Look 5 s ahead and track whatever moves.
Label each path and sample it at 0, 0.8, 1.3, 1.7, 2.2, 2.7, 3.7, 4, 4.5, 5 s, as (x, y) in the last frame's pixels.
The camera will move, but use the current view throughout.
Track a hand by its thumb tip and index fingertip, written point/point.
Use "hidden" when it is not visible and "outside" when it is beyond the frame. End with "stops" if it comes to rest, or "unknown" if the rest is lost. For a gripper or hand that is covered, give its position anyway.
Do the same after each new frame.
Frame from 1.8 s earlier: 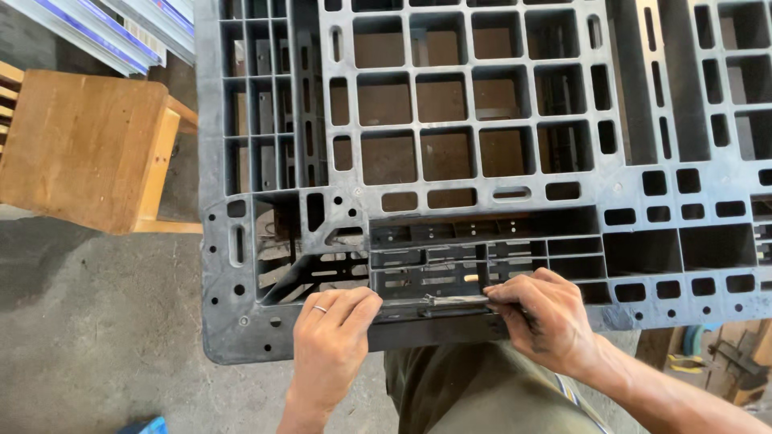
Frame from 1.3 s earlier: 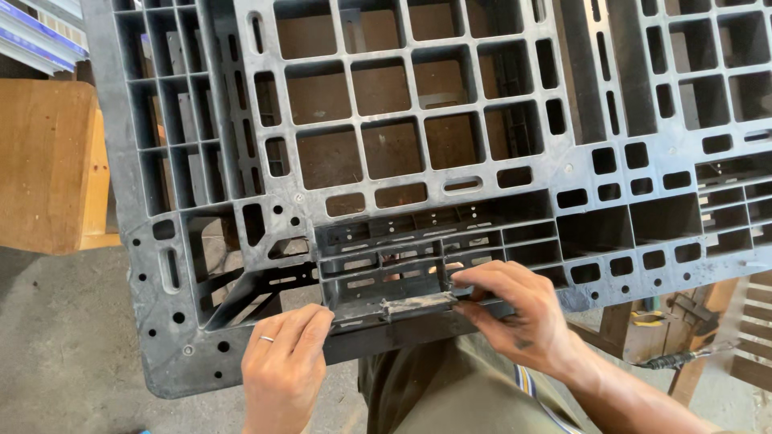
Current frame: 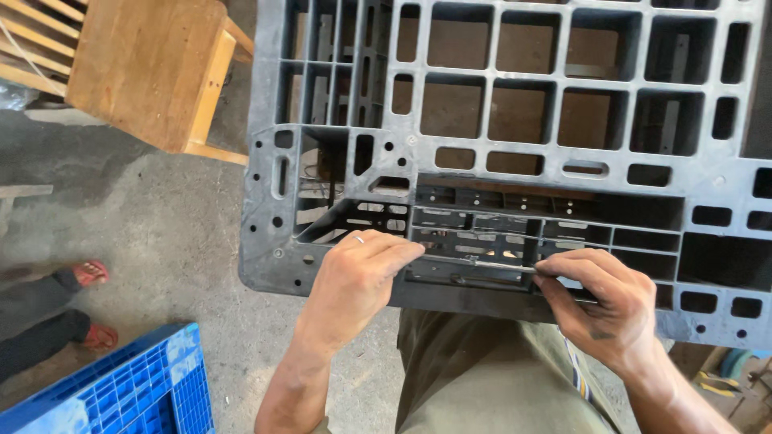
flat black plastic strip: (476, 263) (484, 261) (531, 254) (475, 265) (472, 266) (474, 264) (475, 264) (479, 261) (477, 263) (486, 249)
left hand: (395, 264)/(417, 248) (422, 263)/(425, 248) (511, 283)/(523, 229) (436, 266)/(425, 249) (417, 275)/(423, 257) (407, 271)/(414, 253) (412, 268)/(410, 254) (410, 269)/(410, 254) (414, 265)/(410, 256) (417, 280)/(407, 277)
right hand: (544, 276)/(546, 260) (554, 274)/(554, 258) (558, 253)/(583, 207) (514, 279)/(518, 256) (522, 278)/(517, 261) (527, 280)/(527, 265) (534, 276)/(536, 256) (549, 273)/(549, 240) (549, 270)/(549, 258) (572, 264)/(608, 218)

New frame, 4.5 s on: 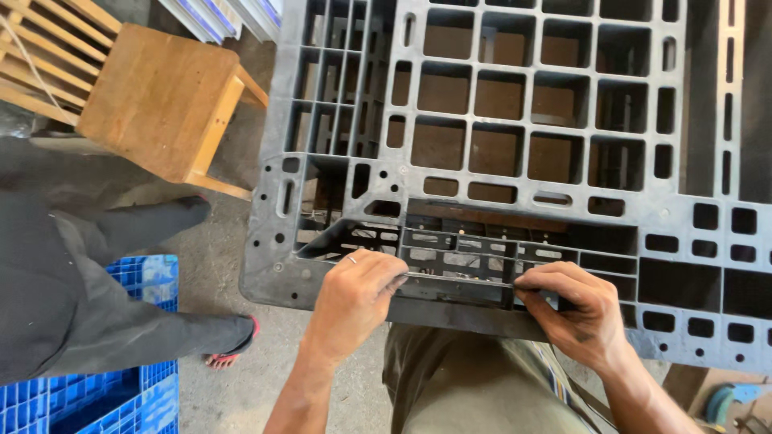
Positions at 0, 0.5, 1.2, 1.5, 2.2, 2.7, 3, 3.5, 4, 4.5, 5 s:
flat black plastic strip: (458, 281) (465, 265) (463, 276) (438, 277) (462, 277) (460, 276) (459, 282) (463, 274) stops
left hand: (402, 280)/(399, 270) (404, 290)/(396, 285) (369, 278)/(368, 257) (400, 293)/(415, 266) (400, 282)/(414, 272) (411, 272)/(411, 259) (411, 263)/(413, 257) (414, 278)/(421, 261) (403, 271)/(411, 245) (403, 275)/(413, 260) (404, 275)/(412, 262)
right hand: (522, 292)/(522, 281) (540, 285)/(569, 245) (483, 304)/(483, 279) (469, 303)/(470, 286) (511, 293)/(512, 280) (516, 292)/(518, 274) (528, 291)/(523, 275) (514, 287)/(518, 273) (517, 286)/(517, 267) (527, 289)/(528, 277) (529, 286)/(528, 272)

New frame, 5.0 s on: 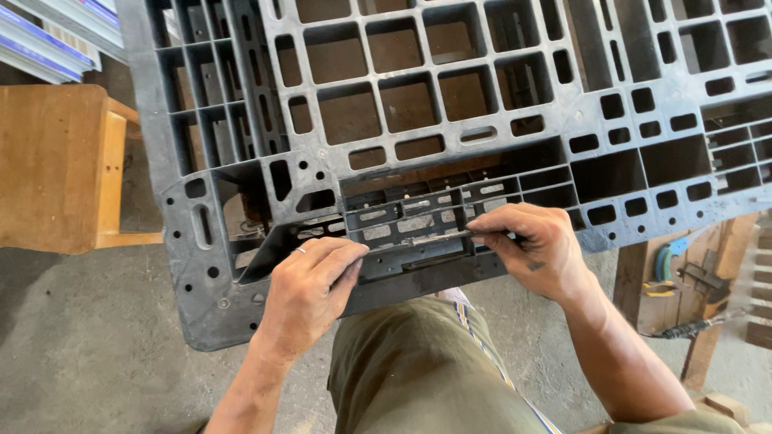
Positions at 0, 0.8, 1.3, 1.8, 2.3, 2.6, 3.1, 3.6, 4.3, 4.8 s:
left hand: (358, 264)/(361, 249) (344, 263)/(358, 241) (336, 267)/(357, 244) (336, 268)/(361, 246) (343, 262)/(351, 249) (340, 261)/(351, 249) (346, 270)/(351, 255) (341, 270)/(348, 254) (343, 272)/(339, 238) (343, 266)/(348, 251)
right hand: (479, 231)/(474, 219) (484, 226)/(471, 215) (486, 224)/(473, 213) (485, 225)/(476, 216) (529, 200)/(517, 179) (483, 255)/(473, 221) (471, 238)/(467, 225) (466, 235)/(467, 225) stops

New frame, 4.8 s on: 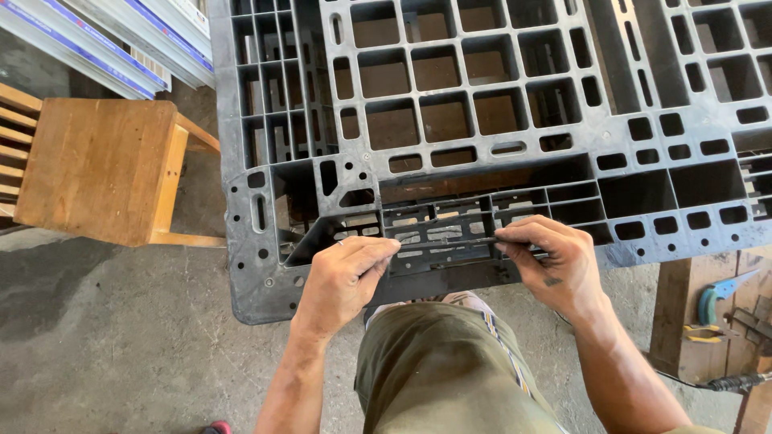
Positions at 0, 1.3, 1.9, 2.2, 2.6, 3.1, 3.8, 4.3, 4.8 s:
flat black plastic strip: (446, 246) (446, 247) (445, 246) (446, 244) (450, 243) (539, 307) outside (671, 272) (638, 241)
small blue-handled hand saw: (712, 295) (712, 295) (712, 295) (712, 295) (712, 295) (712, 295) (712, 295) (712, 295) (711, 277)
left hand: (387, 259)/(394, 244) (387, 261)/(394, 245) (386, 259)/(393, 245) (385, 259)/(392, 245) (386, 258)/(392, 243) (501, 357)/(503, 319) (762, 380)/outside (682, 275)/(665, 267) (641, 244)/(639, 235)
right hand: (501, 242)/(502, 231) (502, 245)/(502, 230) (502, 242)/(503, 228) (503, 244)/(501, 224) (523, 240)/(509, 220) (608, 306)/(653, 321) (769, 380)/(761, 372) (664, 315)/(676, 317) (683, 300)/(689, 298)

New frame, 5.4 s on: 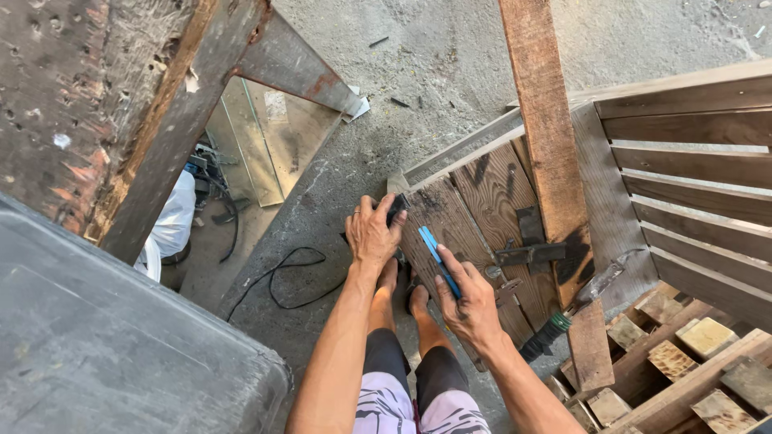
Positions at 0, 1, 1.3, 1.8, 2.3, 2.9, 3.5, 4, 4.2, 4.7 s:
small blue-handled hand saw: (433, 248) (425, 250) (426, 245) (424, 238) (423, 247) (416, 246) (411, 243) (396, 225) (409, 240) (410, 232)
right hand: (439, 280)/(442, 245) (428, 285)/(430, 246) (428, 275)/(428, 237) (428, 283)/(422, 243) (422, 282)/(417, 240) (427, 272)/(419, 232) (421, 268)/(415, 230) (425, 265)/(415, 228) stops

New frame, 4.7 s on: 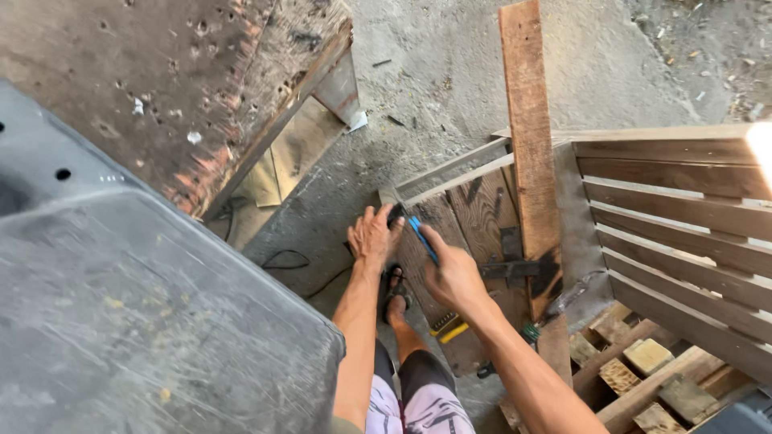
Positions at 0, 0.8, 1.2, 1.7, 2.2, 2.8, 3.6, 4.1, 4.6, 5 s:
flat black plastic strip: (390, 219) (390, 217) (390, 219) (393, 215) (387, 212) (390, 214) (389, 212) (393, 213) (390, 210) (393, 203)
small blue-handled hand saw: (420, 233) (414, 227) (420, 242) (413, 227) (417, 235) (422, 241) (424, 239) (427, 247) (420, 232) (422, 226)

